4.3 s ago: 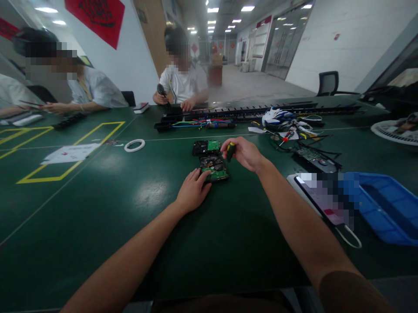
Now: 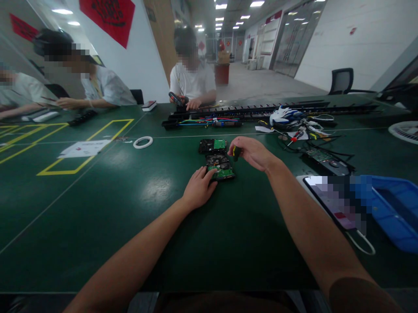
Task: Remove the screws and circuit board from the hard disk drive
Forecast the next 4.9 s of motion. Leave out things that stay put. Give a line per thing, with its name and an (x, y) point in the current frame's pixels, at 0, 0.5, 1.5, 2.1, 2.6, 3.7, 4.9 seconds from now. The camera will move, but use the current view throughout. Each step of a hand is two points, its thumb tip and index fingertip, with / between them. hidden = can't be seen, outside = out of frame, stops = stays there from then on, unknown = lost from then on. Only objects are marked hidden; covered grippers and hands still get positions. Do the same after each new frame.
right hand: (233, 143)/(233, 147) (238, 139)/(229, 147) (235, 142)/(233, 147) (236, 141)/(231, 144) (232, 143)/(229, 149) (232, 147)/(228, 156) (227, 145)/(227, 154)

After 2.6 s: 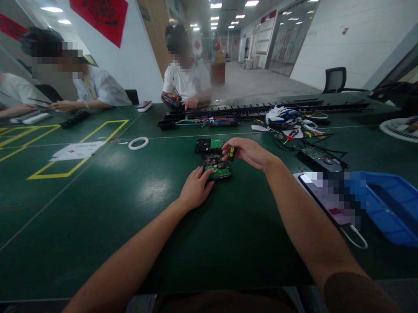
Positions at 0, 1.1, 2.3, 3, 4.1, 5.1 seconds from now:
right hand: (228, 142)/(225, 148) (228, 146)/(224, 155) (223, 144)/(223, 154) (228, 143)/(224, 153) (227, 154)/(226, 154) (233, 157)/(227, 155)

